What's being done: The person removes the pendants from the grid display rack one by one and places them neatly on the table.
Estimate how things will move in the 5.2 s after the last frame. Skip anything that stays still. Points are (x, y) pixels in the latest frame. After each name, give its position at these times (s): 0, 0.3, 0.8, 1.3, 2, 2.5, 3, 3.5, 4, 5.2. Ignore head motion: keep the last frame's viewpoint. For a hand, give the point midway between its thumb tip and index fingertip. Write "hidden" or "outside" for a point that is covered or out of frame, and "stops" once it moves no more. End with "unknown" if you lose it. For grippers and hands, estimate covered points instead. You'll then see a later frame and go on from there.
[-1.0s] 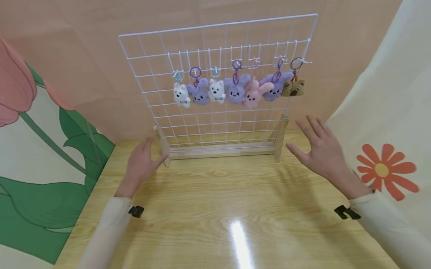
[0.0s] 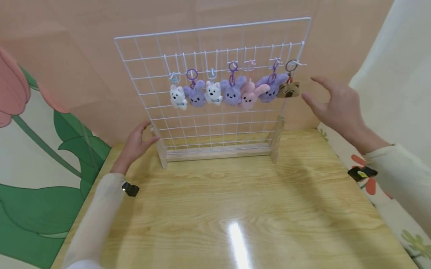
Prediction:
brown capybara plush keychain: (289, 90) (289, 90) (289, 90) (289, 90) (290, 89) (293, 88) (297, 91) (296, 110) (298, 130) (302, 163)
right hand: (316, 85) (318, 73) (308, 67) (303, 66) (307, 64) (312, 63) (319, 64) (319, 84) (319, 107) (322, 148)

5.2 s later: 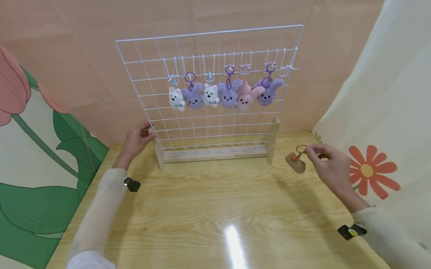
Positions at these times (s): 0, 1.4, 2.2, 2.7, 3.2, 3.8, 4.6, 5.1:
brown capybara plush keychain: (296, 163) (295, 193) (285, 190) (281, 185) stops
right hand: (315, 149) (314, 182) (301, 175) (294, 170) (288, 169) (289, 171) (299, 142) (300, 110)

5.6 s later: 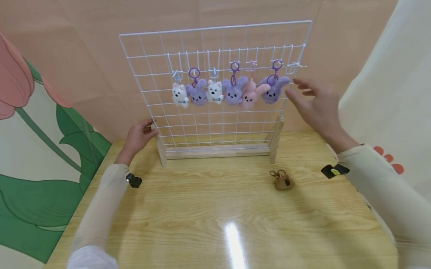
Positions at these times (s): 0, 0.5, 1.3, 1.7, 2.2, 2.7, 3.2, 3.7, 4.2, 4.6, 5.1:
purple bunny plush keychain: (271, 92) (271, 92) (272, 92) (271, 92) (274, 92) (276, 95) (276, 111) (274, 128) (270, 144) (269, 156) (267, 168)
right hand: (298, 85) (287, 75) (283, 71) (283, 70) (285, 70) (289, 73) (288, 90) (286, 112) (282, 130) (280, 144) (278, 158)

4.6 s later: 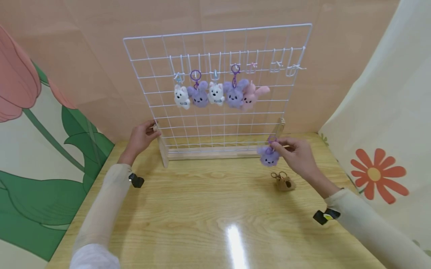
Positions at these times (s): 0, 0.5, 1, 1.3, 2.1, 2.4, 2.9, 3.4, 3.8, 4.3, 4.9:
purple bunny plush keychain: (269, 157) (268, 169) (267, 180) (268, 188) (266, 188) (265, 187) (264, 186) stops
right hand: (281, 145) (278, 159) (277, 170) (276, 178) (272, 175) (271, 173) (269, 171) (270, 170) (269, 169) (270, 167) (278, 144)

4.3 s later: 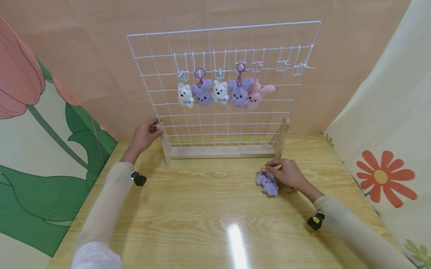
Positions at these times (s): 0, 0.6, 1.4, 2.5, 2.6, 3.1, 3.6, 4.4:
pink bunny plush keychain: (255, 97) (255, 97) (255, 97) (254, 95) (254, 95) (254, 96) (257, 99) (259, 111)
right hand: (274, 167) (282, 145) (284, 97) (267, 71) (268, 71) (267, 70) (271, 69) (272, 82)

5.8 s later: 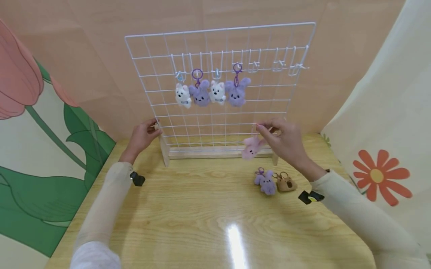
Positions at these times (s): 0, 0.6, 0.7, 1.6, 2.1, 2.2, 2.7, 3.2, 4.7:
pink bunny plush keychain: (251, 148) (251, 163) (252, 166) (253, 186) (250, 188) (250, 188) (247, 187) (245, 186) (242, 185)
right hand: (265, 127) (264, 146) (265, 149) (266, 171) (261, 174) (260, 173) (256, 168) (253, 167) (258, 143)

